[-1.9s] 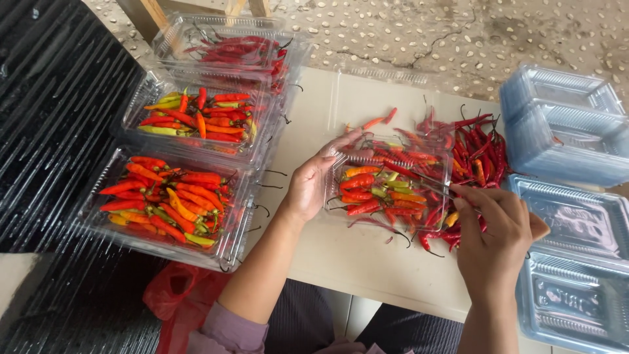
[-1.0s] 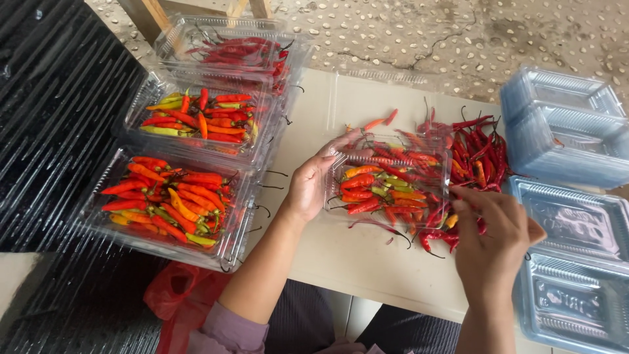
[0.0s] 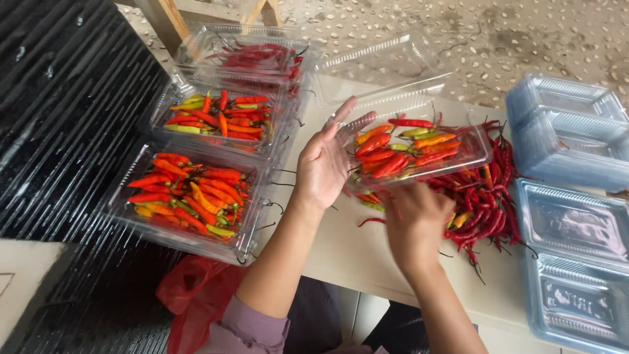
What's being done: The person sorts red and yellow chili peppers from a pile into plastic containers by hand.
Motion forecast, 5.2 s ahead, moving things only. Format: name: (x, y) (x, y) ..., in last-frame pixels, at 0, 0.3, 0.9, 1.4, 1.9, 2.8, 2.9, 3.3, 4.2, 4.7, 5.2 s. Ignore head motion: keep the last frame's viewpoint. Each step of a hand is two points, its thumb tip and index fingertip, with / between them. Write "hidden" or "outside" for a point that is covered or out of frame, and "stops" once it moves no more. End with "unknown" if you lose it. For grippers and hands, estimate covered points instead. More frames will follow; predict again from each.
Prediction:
clear plastic clamshell container with chilies: (411, 146) (413, 142) (423, 145) (403, 158) (400, 159) (407, 173) (402, 161) (398, 152) stops
metal tweezers: (482, 202) (476, 206) (464, 214) (469, 225) (516, 210) (495, 188) (510, 183) (450, 200) (465, 198) (460, 190) (496, 189)
small green chili: hidden hidden hidden (436, 215) (487, 190) hidden hidden hidden hidden hidden hidden
left hand: (333, 125)/(352, 99) (334, 122)/(354, 96) (352, 121)/(369, 96) (339, 130)/(361, 111) (337, 133)/(358, 113) (354, 144)/(375, 122) (344, 137)/(362, 113) (334, 132)/(352, 110) stops
right hand: (385, 193)/(388, 192) (415, 195)/(415, 192) (475, 223)/(479, 214) (479, 231)/(473, 223) (534, 224)/(539, 212) (499, 199)/(498, 191) (521, 200)/(527, 191) (460, 206)/(459, 194) (480, 201)/(477, 196) (472, 192)/(469, 183) (510, 197)/(512, 186)

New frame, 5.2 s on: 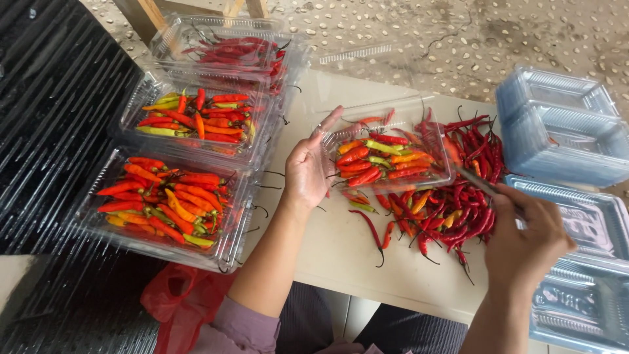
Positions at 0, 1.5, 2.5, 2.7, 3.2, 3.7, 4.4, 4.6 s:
clear plastic clamshell container with chilies: (387, 154) (383, 155) (380, 151) (381, 152) (385, 165) (392, 176) (384, 156) (385, 156)
metal tweezers: (486, 188) (469, 189) (477, 201) (473, 203) (506, 189) (462, 190) (453, 218) (443, 212)
red chili: hidden hidden hidden hidden (470, 150) (421, 160) (409, 136) (409, 137)
left hand: (320, 132)/(341, 109) (315, 132)/(337, 109) (313, 131)/(334, 107) (313, 131)/(334, 108) (327, 135)/(349, 113) (339, 143)/(364, 122) (320, 133)/(340, 110) (321, 133)/(341, 111)
right hand: (500, 196)/(502, 185) (476, 193)/(475, 184) (495, 208)/(492, 204) (477, 206)/(479, 201) (523, 206)/(528, 193) (477, 201)/(476, 191) (466, 224)/(466, 222) (453, 218)/(452, 215)

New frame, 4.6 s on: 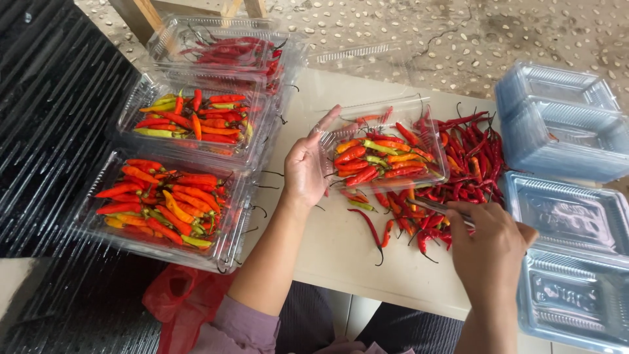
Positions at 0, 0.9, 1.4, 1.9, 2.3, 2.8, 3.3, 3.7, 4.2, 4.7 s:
clear plastic clamshell container with chilies: (383, 153) (390, 175) (390, 175) (392, 135) (399, 126) (403, 121) (414, 121) (414, 123) (409, 134) (395, 140)
metal tweezers: (442, 209) (465, 187) (444, 186) (461, 168) (427, 179) (384, 192) (340, 206) (464, 209) (472, 192) (475, 208)
red chili: (407, 134) hidden hidden (408, 103) (417, 94) (424, 83) (437, 83) (437, 87) (430, 102) (416, 113)
orange chili: (412, 200) (436, 155) (402, 155) (396, 107) (404, 96) (409, 86) (420, 86) (420, 89) (416, 104) (404, 118)
left hand: (318, 132)/(338, 109) (335, 140)/(362, 121) (334, 140)/(361, 120) (321, 128)/(331, 95) (319, 120)/(332, 86) (322, 111)/(334, 75) (328, 111)/(340, 71) (333, 113)/(343, 73) (337, 119)/(348, 86) (327, 125)/(344, 97)
right hand: (452, 215)/(451, 212) (482, 199)/(485, 188) (465, 199)/(466, 189) (452, 168)/(457, 156) (430, 176)/(429, 168) (368, 189)/(374, 192) (355, 210)/(355, 199) (461, 219)/(461, 207) (480, 202)/(487, 190) (484, 217)/(487, 207)

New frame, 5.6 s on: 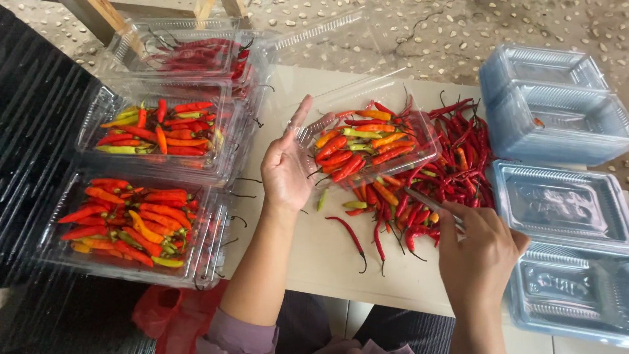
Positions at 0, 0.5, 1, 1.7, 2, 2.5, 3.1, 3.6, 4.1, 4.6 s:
clear plastic clamshell container with chilies: (368, 141) (367, 141) (366, 140) (369, 144) (381, 162) (395, 178) (389, 177) (365, 140) (364, 139) (368, 148)
metal tweezers: (436, 208) (498, 188) (429, 206) (482, 187) (471, 172) (389, 171) (415, 164) (449, 193) (433, 205) (510, 187)
orange chili: (374, 115) (374, 116) (373, 116) (377, 121) (395, 142) hidden hidden hidden hidden hidden
orange-red chili: hidden hidden hidden (453, 160) (438, 143) (360, 160) (350, 158) (321, 135) (320, 135) (325, 140)
long orange chili: hidden hidden hidden hidden hidden hidden hidden hidden (393, 186) (475, 142)
left hand: (292, 132)/(308, 99) (291, 131)/(308, 100) (292, 131)/(309, 100) (298, 132)/(316, 102) (320, 140)/(341, 110) (339, 154)/(363, 125) (335, 152)/(357, 123) (300, 134)/(311, 101) (300, 134)/(310, 101) (306, 136)/(320, 104)
right hand: (444, 212)/(446, 209) (508, 201)/(514, 191) (439, 213)/(441, 205) (504, 200)/(507, 190) (492, 188)/(497, 176) (401, 177)/(400, 174) (425, 175)/(426, 167) (467, 203)/(466, 196) (441, 210)/(442, 202) (525, 202)/(533, 191)

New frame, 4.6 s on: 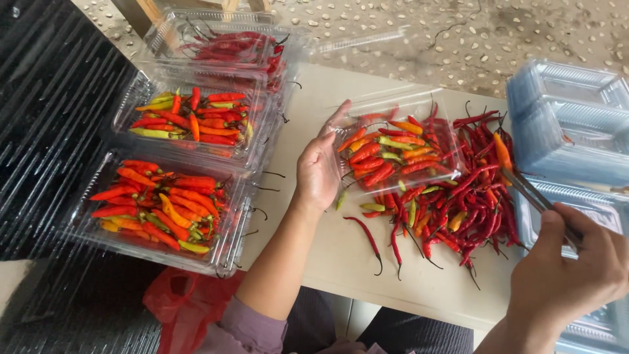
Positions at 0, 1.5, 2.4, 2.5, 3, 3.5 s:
clear plastic clamshell container with chilies: (395, 149) (401, 155) (401, 159) (401, 161) (406, 173) (406, 173)
metal tweezers: (536, 200) (489, 203) (496, 195) (517, 193) (420, 158) (420, 161)
long orange chili: (502, 151) (372, 140) (372, 142) (371, 144) (377, 157) (375, 158)
small green chili: hidden hidden (459, 177) (483, 171) (382, 143) (372, 147)
left hand: (335, 133)/(349, 103) (340, 134)/(357, 106) (338, 134)/(357, 107) (339, 135)/(358, 108) (355, 148)/(377, 123) (354, 146)/(379, 116)
right hand: (550, 215)/(559, 205) (501, 209)/(506, 202) (514, 206)/(519, 198) (537, 209)/(541, 200) (437, 168)/(438, 164) (428, 167)/(429, 163)

